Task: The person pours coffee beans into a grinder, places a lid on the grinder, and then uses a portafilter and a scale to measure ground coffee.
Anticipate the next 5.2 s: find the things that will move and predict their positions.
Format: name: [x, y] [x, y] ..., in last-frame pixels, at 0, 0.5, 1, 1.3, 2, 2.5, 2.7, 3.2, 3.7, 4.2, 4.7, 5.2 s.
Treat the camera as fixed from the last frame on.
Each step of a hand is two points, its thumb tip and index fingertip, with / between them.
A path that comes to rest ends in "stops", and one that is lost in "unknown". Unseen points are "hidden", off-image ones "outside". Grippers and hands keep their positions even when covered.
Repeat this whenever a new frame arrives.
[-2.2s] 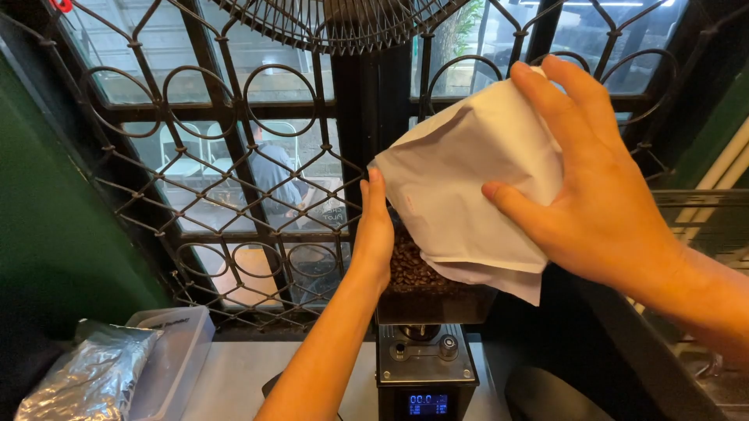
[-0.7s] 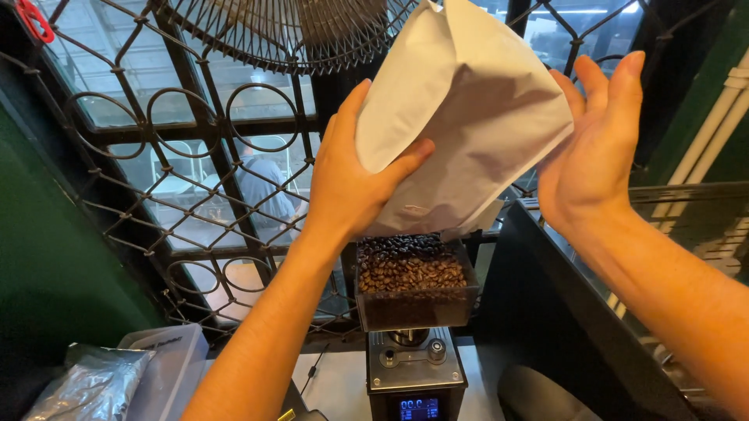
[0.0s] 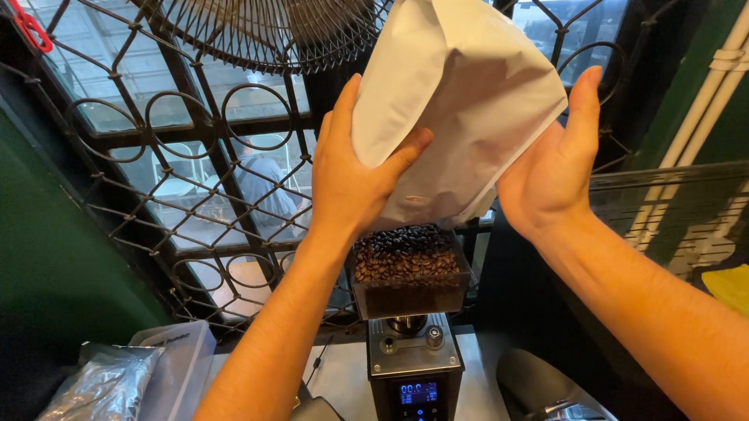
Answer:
white coffee bean bag: [454, 117] [459, 117] [490, 247] [535, 351] outside outside outside outside outside outside [144, 376] [167, 364]
left hand: [424, 136]/[355, 76] [435, 165]/[367, 85] [462, 274]/[510, 222] outside unknown
right hand: [598, 75]/[491, 48] [586, 84]/[518, 74] [725, 304]/[641, 185] outside/[624, 372] outside outside outside outside outside outside outside/[252, 386] [206, 385]/[218, 370]

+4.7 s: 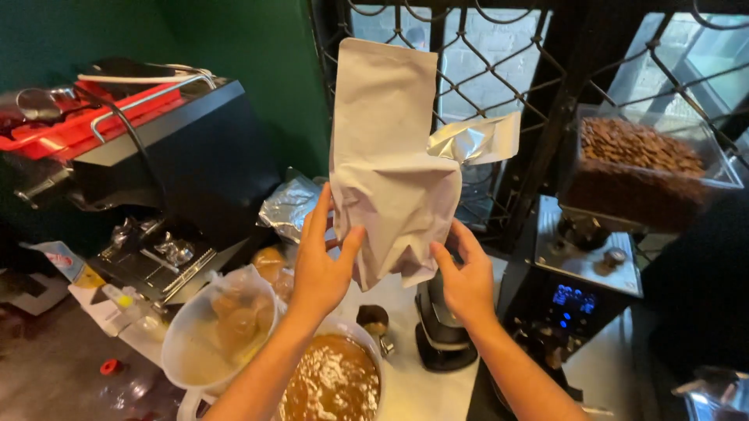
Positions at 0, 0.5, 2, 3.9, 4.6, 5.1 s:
white coffee bean bag: [392, 170] [372, 199] [360, 262] stops
left hand: [360, 228]/[325, 187] [351, 201]/[340, 191] [464, 287]/[440, 216] unknown
right hand: [435, 243]/[448, 219] [391, 216]/[396, 212] [496, 284]/[495, 251] [657, 155]/[651, 158] [681, 112]/[677, 106] [676, 233]/[679, 219]

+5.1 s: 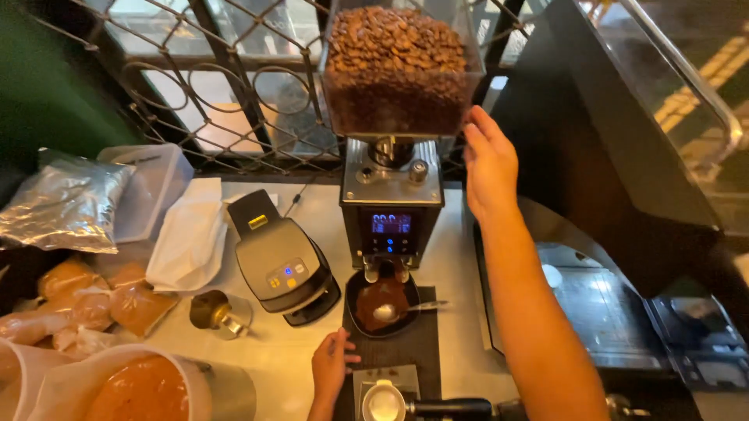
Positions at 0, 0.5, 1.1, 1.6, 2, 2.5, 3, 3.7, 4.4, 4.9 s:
black square hopper lid: hidden outside outside outside outside [435, 265] [409, 11] [403, 22] [403, 20] [421, 10]
left hand: [341, 332]/[351, 341] [375, 409]/[367, 364] outside outside outside [331, 337]/[327, 276] [340, 27]/[327, 4] [336, 35]/[326, 23] [340, 37]/[331, 27] [290, 74]/[279, 39]
right hand: [467, 131]/[473, 113] [463, 399]/[448, 368] outside outside outside [537, 292]/[530, 238] [478, 16]/[488, 7] [462, 22]/[474, 20] [467, 24]/[473, 26] [539, 81]/[524, 54]

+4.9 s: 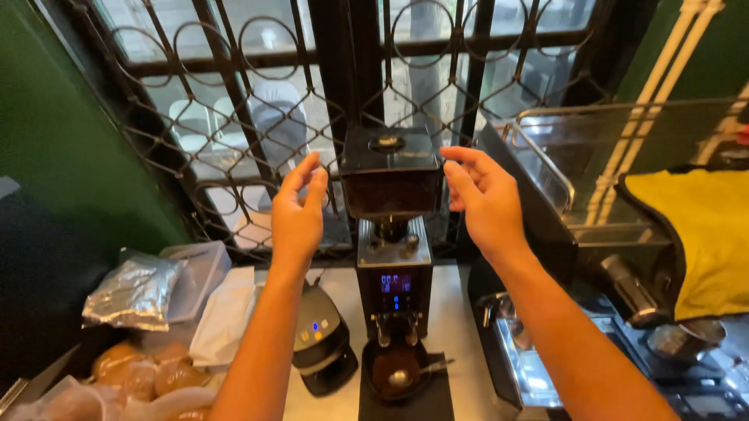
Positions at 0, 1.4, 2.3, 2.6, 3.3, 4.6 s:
left hand: [324, 179]/[318, 164] outside outside [370, 381]/[359, 370] [372, 378]/[362, 368] [378, 384]/[369, 378]
right hand: [453, 173]/[445, 161] outside outside [429, 388]/[440, 383] [431, 390]/[435, 386] [427, 384]/[433, 385]

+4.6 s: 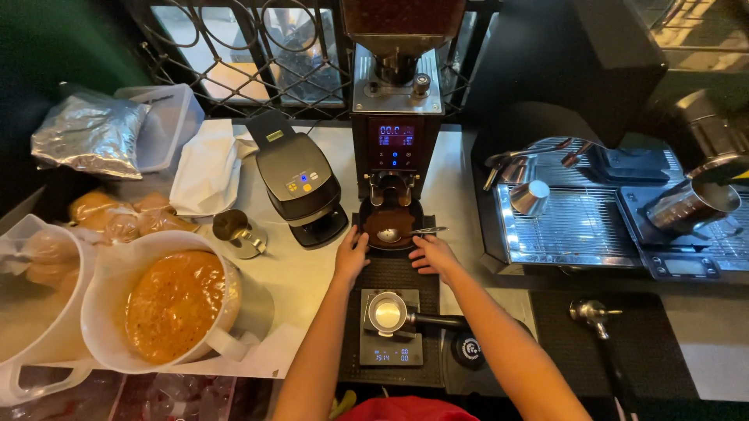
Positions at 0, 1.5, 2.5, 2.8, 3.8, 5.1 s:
black bowl of coffee grounds with spoon: [390, 226] [303, 290] stops
black digital scale with cradle: [391, 332] [391, 332] [392, 291] stops
steel portafilter with black handle: [408, 316] [408, 316] [408, 316] [408, 316] [408, 316] [408, 266]
left hand: [367, 236]/[358, 231] [340, 337]/[338, 324] [362, 267]/[356, 266] [363, 267]/[355, 265] [309, 327]/[291, 328] [368, 339]/[369, 345]
right hand: [415, 239]/[420, 240] [438, 356]/[436, 338] [426, 287]/[424, 276] [426, 287]/[428, 289] [406, 207]/[409, 168] [420, 257]/[433, 283]

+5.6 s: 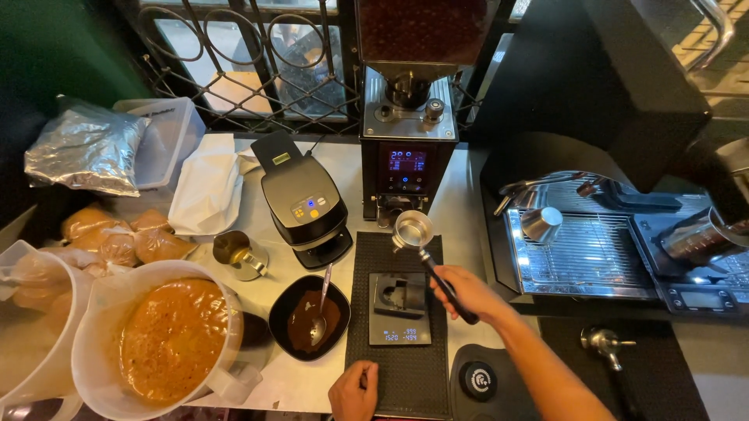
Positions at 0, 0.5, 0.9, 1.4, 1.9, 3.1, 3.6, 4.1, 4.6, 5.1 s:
black digital scale with cradle: [399, 312] [399, 312] [401, 314] [400, 313] [399, 336] [397, 322] stops
steel portafilter with black handle: [424, 251] [406, 239] [432, 261] [426, 251] [436, 271] [428, 302] [407, 297] [416, 295] stops
left hand: [374, 366]/[374, 374] [385, 346]/[383, 342] [402, 276]/[395, 268] [391, 251]/[383, 259] [397, 269]/[384, 276] outside/[421, 393] [417, 420]/[420, 387] [371, 349]/[355, 327] [364, 304]/[374, 293] [356, 293]/[363, 295]
right hand: [436, 269]/[433, 288] [413, 257]/[407, 273] [433, 284]/[436, 305] [424, 273]/[420, 285] [432, 292]/[425, 306] [440, 311]/[458, 332] [417, 300]/[439, 309] [443, 324]/[440, 311] [428, 314]/[432, 304] [425, 310]/[434, 299]

